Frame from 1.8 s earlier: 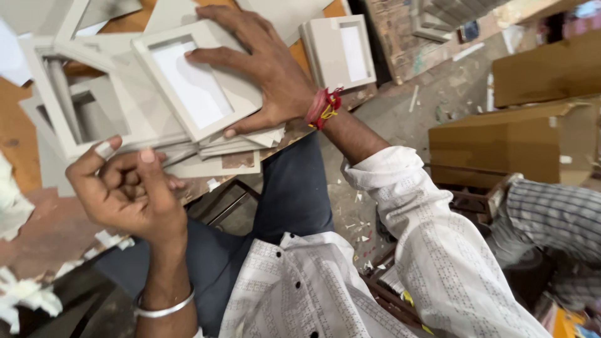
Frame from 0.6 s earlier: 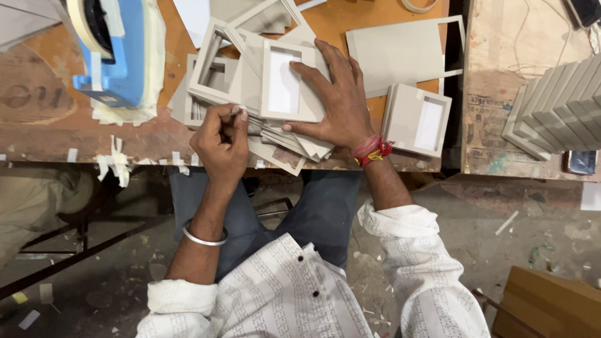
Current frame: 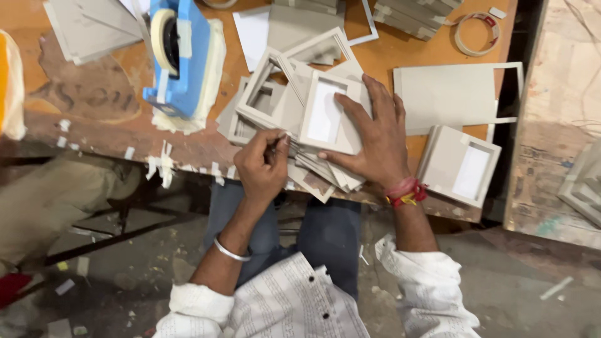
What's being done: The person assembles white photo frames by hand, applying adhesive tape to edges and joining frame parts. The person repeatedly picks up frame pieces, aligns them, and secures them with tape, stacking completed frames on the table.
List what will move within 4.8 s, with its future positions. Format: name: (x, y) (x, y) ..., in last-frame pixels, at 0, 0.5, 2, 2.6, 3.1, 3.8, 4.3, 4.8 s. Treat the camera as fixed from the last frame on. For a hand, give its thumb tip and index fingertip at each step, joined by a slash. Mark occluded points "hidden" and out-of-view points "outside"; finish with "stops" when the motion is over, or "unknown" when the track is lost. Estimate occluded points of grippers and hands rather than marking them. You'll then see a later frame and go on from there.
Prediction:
folded grey cardboard photo frame: (334, 113) (337, 106) (314, 128) (309, 129) stops
short strip of white tape: (285, 137) (291, 143) (269, 135) (286, 164) (304, 163) stops
left hand: (286, 135)/(282, 133) (289, 140)/(286, 137) (292, 156)/(276, 129) (282, 164)/(283, 166) (302, 166)/(302, 179) (299, 169)/(298, 174) (292, 168)/(292, 171) (301, 164)/(300, 170)
right hand: (320, 157)/(341, 97) (320, 149)/(345, 92) (307, 170)/(328, 114) (309, 169)/(330, 140) stops

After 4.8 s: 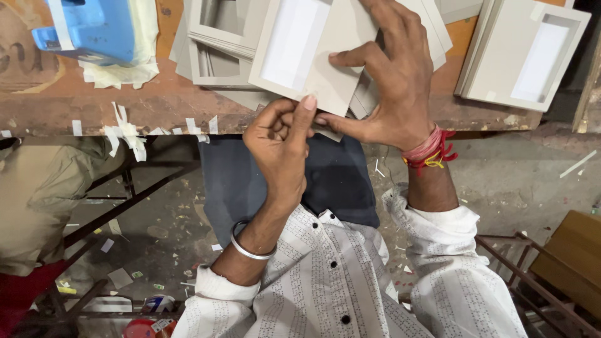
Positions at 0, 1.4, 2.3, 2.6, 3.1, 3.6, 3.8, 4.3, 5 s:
left hand: (306, 101)/(306, 109) (295, 52)/(243, 20) (297, 88)/(279, 50) (288, 81)/(272, 47) (279, 77)/(270, 52) (277, 76)/(276, 66) (278, 76)/(278, 65) (284, 84)/(274, 68) (38, 23)/(32, 23)
right hand: (318, 111)/(342, 57) (417, 63)/(432, 4) (308, 99)/(309, 7) (315, 92)/(312, 14) (309, 95)/(311, 37) (323, 104)/(344, 73) (328, 103)/(348, 73) (328, 98)/(352, 73) (316, 95)/(339, 71)

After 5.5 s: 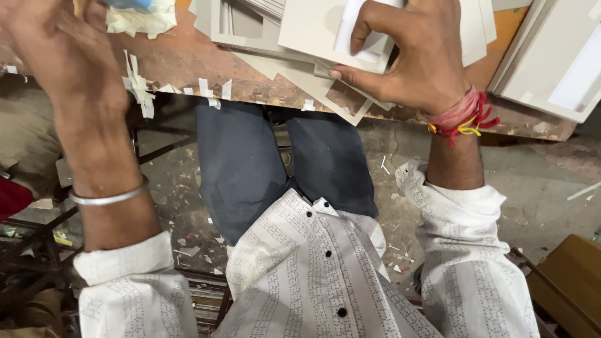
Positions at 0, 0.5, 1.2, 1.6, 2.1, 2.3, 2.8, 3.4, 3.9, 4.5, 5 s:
folded grey cardboard photo frame: (340, 21) (343, 23) (344, 25) (342, 27) (343, 28) (345, 28) (343, 27) (342, 29) (343, 30) (328, 73) (323, 76)
short strip of white tape: hidden hidden hidden hidden hidden hidden (238, 63) (321, 52) (325, 47) (320, 118) (301, 135)
short strip of white tape: hidden hidden hidden hidden hidden hidden (158, 43) (231, 26) (278, 15) (225, 112) (186, 136)
left hand: outside (97, 12)/(98, 46) unknown
right hand: (341, 74)/(372, 52) (347, 73)/(373, 48) (352, 67)/(373, 45) (350, 67)/(373, 44) (358, 71)/(374, 47) (358, 68)/(379, 47) (350, 66)/(374, 44) (353, 68)/(371, 48) (352, 72)/(375, 47) (336, 147)/(359, 107) (308, 143)/(340, 115)

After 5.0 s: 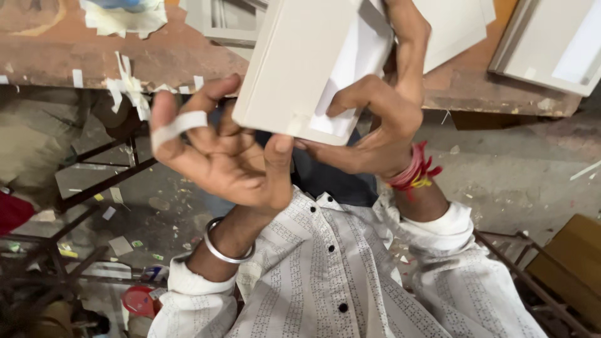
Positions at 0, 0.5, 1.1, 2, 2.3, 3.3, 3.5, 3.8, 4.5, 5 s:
folded grey cardboard photo frame: (317, 61) (327, 59) (379, 26) outside outside (572, 48) stops
short strip of white tape: hidden (375, 19) (347, 33) hidden hidden outside stops
short strip of white tape: (298, 124) hidden hidden hidden hidden (544, 91) stops
short strip of white tape: (178, 127) (193, 92) (273, 134) (283, 105) (280, 108) hidden hidden hidden (286, 144) (286, 172)
left hand: (264, 127)/(157, 95) (300, 100)/(176, 82) (303, 145)/(269, 116) (308, 122)/(290, 97) (304, 124)/(288, 99) (299, 151)/(279, 118) (301, 154)/(286, 123) (301, 153)/(288, 144) (296, 164)/(283, 140) (298, 183)/(283, 157)
right hand: (305, 132)/(337, 101) (305, 117)/(334, 105) (366, 79)/(389, 60) outside outside (575, 108)/(600, 93) (576, 114)/outside (580, 123)/outside (568, 134)/outside (553, 125)/outside

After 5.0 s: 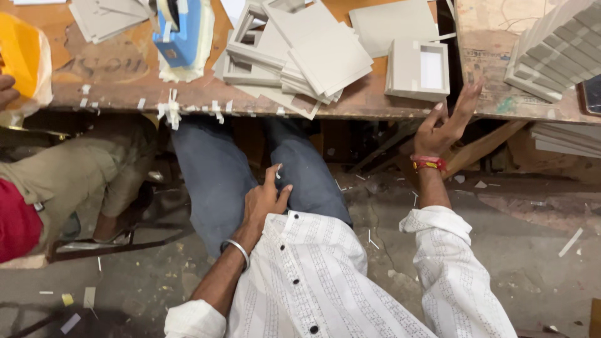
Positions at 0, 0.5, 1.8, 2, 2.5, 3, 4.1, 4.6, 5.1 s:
stack of flat die-cut cardboard blanks: (302, 52) (302, 52) (302, 52) (302, 52) (302, 52) (296, 47) (311, 36) (294, 38) (306, 50)
grey and white die-cut cardboard blank: (321, 42) (321, 42) (292, 49) (300, 47) (307, 49) (299, 52) (309, 44) (290, 59) (298, 61)
short strip of white tape: (278, 175) (299, 154) (228, 60) (244, 66) (278, 69) (326, 84) hidden (257, 74) hidden
left hand: (288, 185)/(276, 163) (308, 169)/(303, 153) (263, 69)/(235, 53) (271, 73)/(246, 55) (296, 90)/(280, 56) (336, 95)/(325, 75) (306, 79)/(295, 39) (303, 93)/(250, 68) (302, 27)/(298, 22)
right hand: (442, 107)/(478, 88) (442, 107)/(470, 85) (325, 96)/(332, 79) (325, 86)/(334, 69) (323, 50)/(331, 24) (273, 42)/(275, 6) (348, 49)/(357, 35) (312, 34)/(330, 28) (283, 111)/(326, 80)

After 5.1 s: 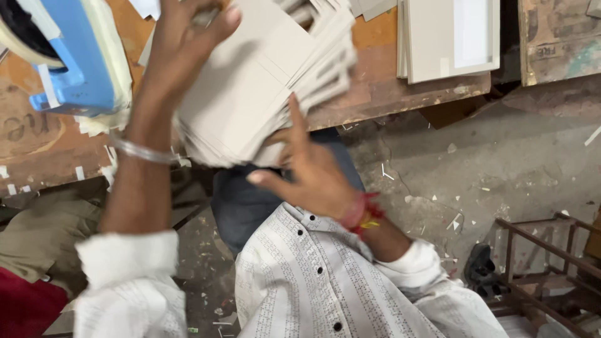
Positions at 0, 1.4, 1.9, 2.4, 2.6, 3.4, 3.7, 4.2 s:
stack of flat die-cut cardboard blanks: (258, 80) hidden (243, 55) stops
grey and white die-cut cardboard blank: (252, 66) hidden (260, 50) (264, 55) (249, 55) (250, 85) (272, 88) (270, 87)
short strip of white tape: hidden hidden hidden hidden (199, 60) (89, 104) (165, 112) (182, 104)
right hand: (255, 178)/(301, 97) (285, 115)/(281, 92) (271, 100)/(258, 98) (263, 103)/(260, 100) (264, 112)/(257, 103) (288, 110)/(324, 58) (308, 100)/(365, 43) (292, 98)/(318, 47)

